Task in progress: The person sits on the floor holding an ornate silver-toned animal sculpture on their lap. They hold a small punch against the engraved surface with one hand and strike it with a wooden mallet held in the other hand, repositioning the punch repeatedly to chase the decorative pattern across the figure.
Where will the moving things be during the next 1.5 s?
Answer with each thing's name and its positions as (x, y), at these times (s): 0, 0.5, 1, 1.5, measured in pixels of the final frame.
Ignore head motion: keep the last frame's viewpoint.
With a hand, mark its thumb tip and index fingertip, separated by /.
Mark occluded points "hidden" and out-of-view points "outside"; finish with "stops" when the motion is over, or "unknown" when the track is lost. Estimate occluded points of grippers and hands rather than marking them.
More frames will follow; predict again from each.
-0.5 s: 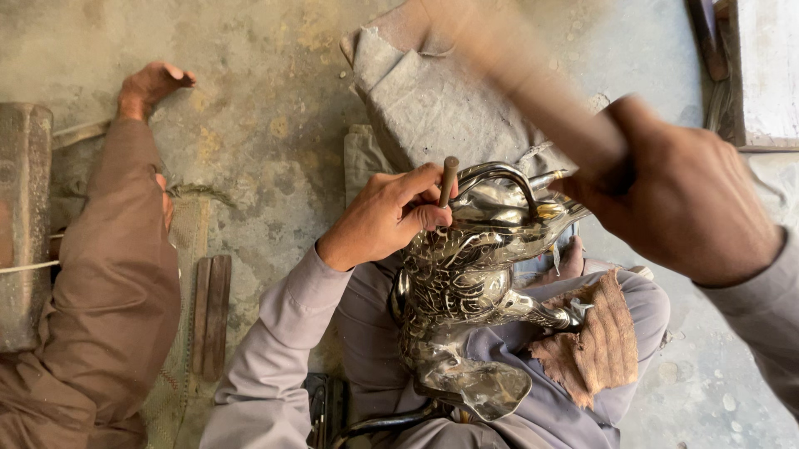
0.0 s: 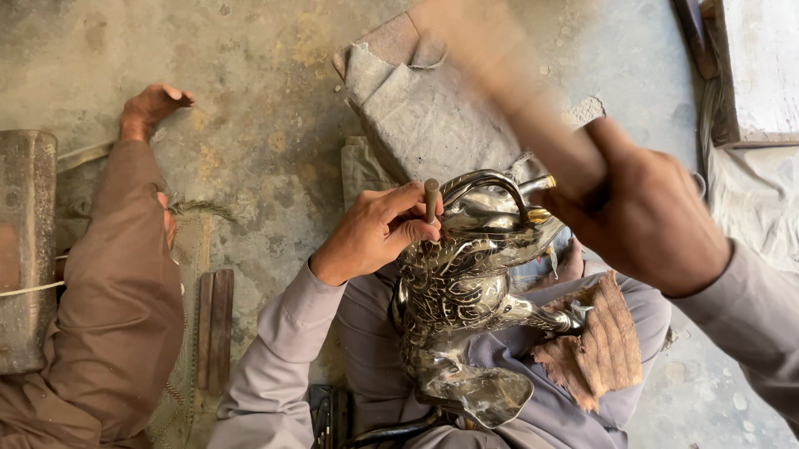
wooden stick mallet: (534, 118) (520, 121) (530, 117) (523, 157)
right hand: (560, 186)/(586, 168) (545, 171)/(575, 136) (557, 178)/(588, 149) (556, 168)/(575, 143)

